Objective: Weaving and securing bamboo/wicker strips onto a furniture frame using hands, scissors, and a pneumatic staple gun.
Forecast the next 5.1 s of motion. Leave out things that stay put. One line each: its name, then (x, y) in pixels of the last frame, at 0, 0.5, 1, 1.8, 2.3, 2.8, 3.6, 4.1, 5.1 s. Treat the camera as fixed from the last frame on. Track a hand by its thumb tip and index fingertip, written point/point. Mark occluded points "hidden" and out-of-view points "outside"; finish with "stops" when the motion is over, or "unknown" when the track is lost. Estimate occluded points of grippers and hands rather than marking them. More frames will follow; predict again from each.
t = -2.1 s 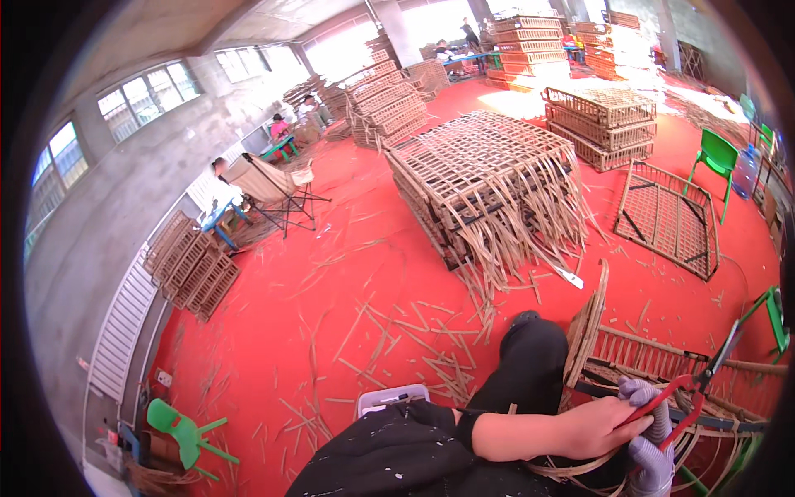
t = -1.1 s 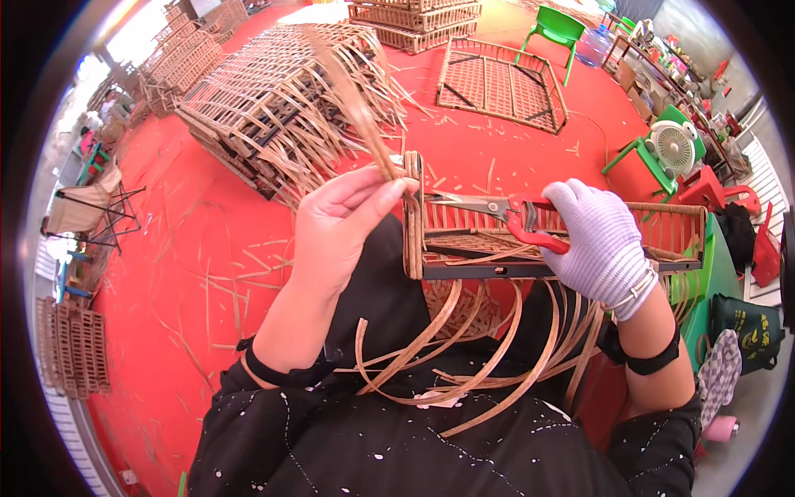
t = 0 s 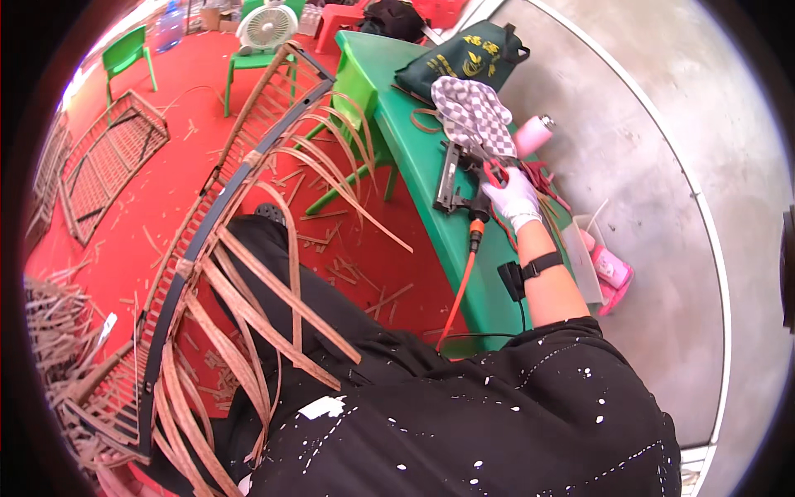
wicker-wrapped metal furniture frame: (205, 236) (201, 233) (186, 282) (132, 380) (131, 382) (127, 398) (126, 400) (134, 371) (135, 361)
red-handled scissors: (489, 165) (514, 219) stops
black pneumatic staple gun: (462, 180) (462, 180) (471, 167) (453, 94) (232, 182) (190, 319) (175, 324) (428, 119) (323, 158)
tan wicker binding strip: hidden hidden hidden (75, 417) (67, 401) hidden hidden (87, 425) hidden
right hand: (480, 186)/(499, 173) (517, 188)/(535, 193) (484, 170)/(474, 170) (465, 97)/(437, 95) (271, 351)/(238, 278) (258, 416)/(205, 411) (236, 409)/(174, 391) (435, 134)/(425, 129) (363, 259)/(315, 213)

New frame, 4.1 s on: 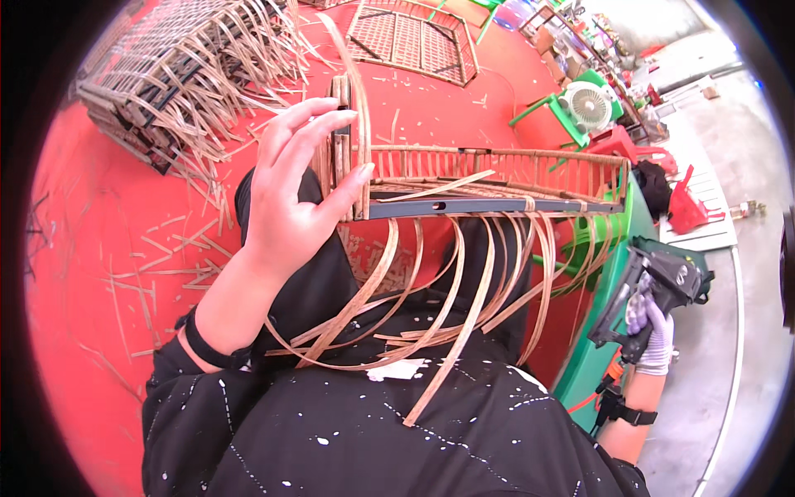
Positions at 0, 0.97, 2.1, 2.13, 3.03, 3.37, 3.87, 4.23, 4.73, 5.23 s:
wicker-wrapped metal furniture frame: (478, 184) (480, 181) (452, 180) (450, 179) (430, 176) (489, 184) (504, 167) (491, 167) (487, 171) (511, 175)
black pneumatic staple gun: (648, 286) (636, 257) (532, 263) (530, 262) (555, 224) (655, 284) (611, 354) (610, 340) stops
tan wicker binding strip: (363, 112) hidden (382, 113) (379, 113) (381, 103) (374, 105) (300, 67) (286, 76) (292, 89) (369, 104)
left hand: (358, 168)/(350, 121) (379, 161)/(347, 150) (371, 190)/(347, 184) (372, 188)/(347, 183) (379, 184)/(357, 181) (375, 165)/(370, 165) (301, 115)/(293, 132) (286, 119)/(282, 136) (294, 122)/(288, 137) (375, 180)/(368, 179)
right hand: (648, 297)/(644, 289) (612, 313)/(613, 271) (543, 310)/(519, 266) (539, 316)/(516, 271) (543, 288)/(552, 253) (653, 298)/(647, 279) (620, 354)/(612, 351) (620, 375)/(616, 381) (610, 385)/(610, 395) unknown

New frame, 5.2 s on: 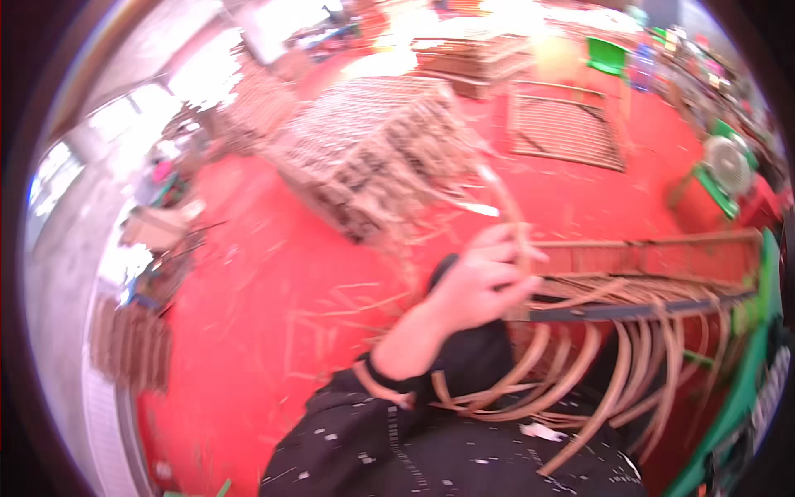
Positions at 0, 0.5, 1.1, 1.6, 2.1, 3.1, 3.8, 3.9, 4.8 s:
wicker-wrapped metal furniture frame: (634, 280) (640, 263) (626, 275) (600, 284) (597, 280) stops
tan wicker binding strip: (515, 224) (467, 207) (495, 219) (522, 232) (522, 222) stops
left hand: (522, 287)/(517, 286) (472, 241)/(470, 248) (488, 248)/(494, 254) (534, 269)/(520, 270) (533, 269)/(529, 268) stops

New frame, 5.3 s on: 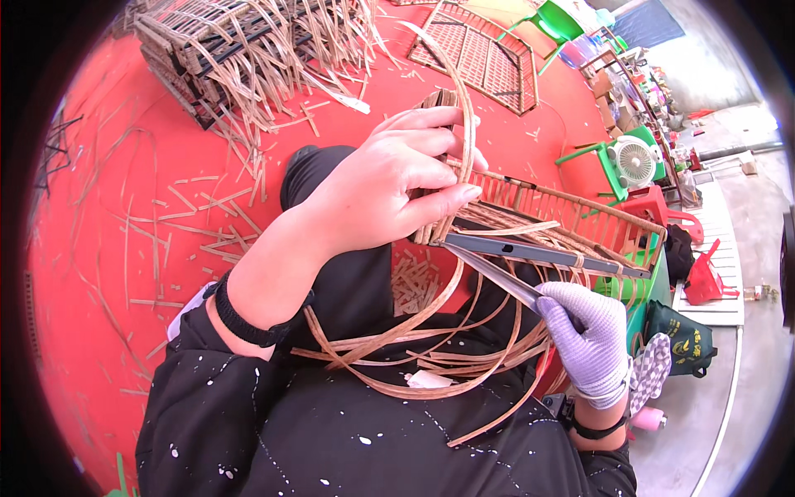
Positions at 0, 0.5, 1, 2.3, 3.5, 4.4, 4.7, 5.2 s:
wicker-wrapped metal furniture frame: (547, 230) (550, 229) (544, 228) (546, 226) (563, 225) (557, 232) (550, 227) (556, 220)
pointed metal weaving tool: (503, 278) (503, 279) (504, 276) (480, 266) (661, 273) hidden hidden hidden
tan wicker binding strip: (470, 127) (468, 122) (468, 123) (466, 120) (457, 102) (434, 188) (439, 188) (443, 190)
left hand: (464, 199)/(449, 196) (464, 200)/(454, 192) (467, 199)/(449, 192) (462, 199)/(451, 197) (455, 191)/(450, 170) (415, 248)/(438, 210) (420, 245)/(438, 207) (423, 245)/(438, 212)
right hand: (544, 305)/(542, 292) (546, 304)/(544, 289) (547, 303)/(546, 288) (505, 286)/(510, 294) (662, 294)/(640, 297) (623, 400)/(619, 398) (621, 406)/(619, 404) unknown

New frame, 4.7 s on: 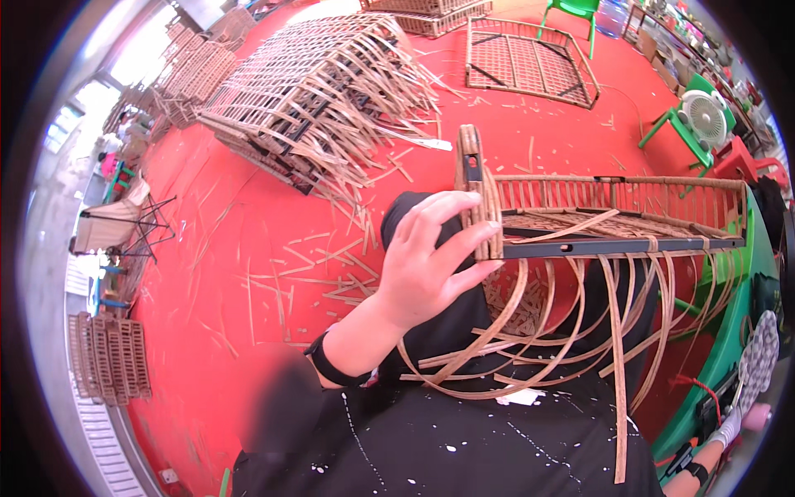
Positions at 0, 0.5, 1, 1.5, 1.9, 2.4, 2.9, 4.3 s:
wicker-wrapped metal furniture frame: (602, 220) (604, 211) (606, 219) (588, 219) (593, 221) (626, 202) (625, 211) (592, 224)
tan wicker binding strip: (492, 211) (497, 212) (494, 215) (492, 219) (501, 246) hidden hidden (501, 264)
left hand: (490, 264)/(492, 229) (492, 264)/(495, 232) (488, 262)/(486, 227) (491, 301)/(492, 264) (500, 305)/(504, 273) (495, 303)/(491, 265) (499, 303)/(493, 279) (502, 310)/(504, 280)

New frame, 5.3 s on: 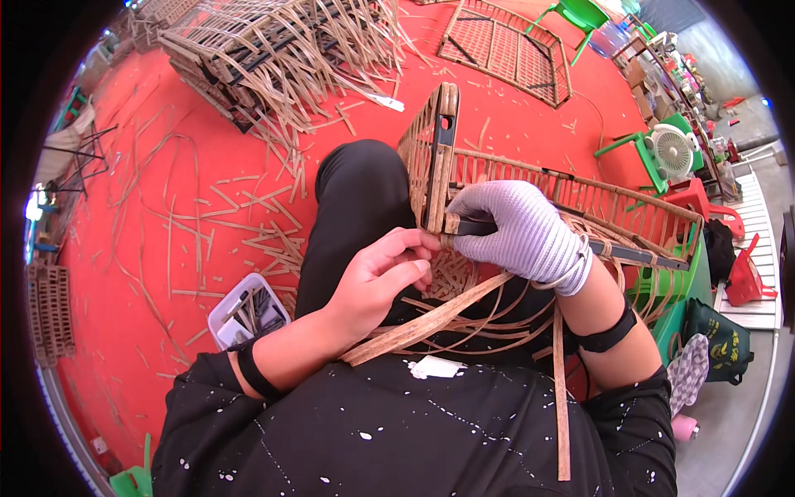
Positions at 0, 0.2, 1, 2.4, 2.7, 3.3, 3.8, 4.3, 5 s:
wicker-wrapped metal furniture frame: (559, 214) (563, 214) (568, 203) (570, 212) (562, 209) (563, 213) (594, 219) (590, 216) (580, 215)
tan wicker binding strip: (447, 239) (447, 237) hidden (454, 237) (448, 241) (467, 270) (454, 227) (462, 183) (472, 190)
left hand: (428, 272)/(442, 252) (445, 279)/(449, 258) (441, 277)/(437, 256) (435, 238)/(458, 249) (445, 246)/(441, 279) (481, 300)/(460, 329) (508, 114)/(523, 189) (525, 80)/(532, 126) (446, 248)/(459, 222)
right hand: (456, 243)/(453, 212) (454, 238)/(456, 210) (458, 245)/(463, 212) (471, 240)/(465, 202) (464, 242)/(459, 206) (468, 254)/(460, 214) (467, 248)/(488, 215) (467, 240)/(470, 213) (453, 240)/(464, 222)

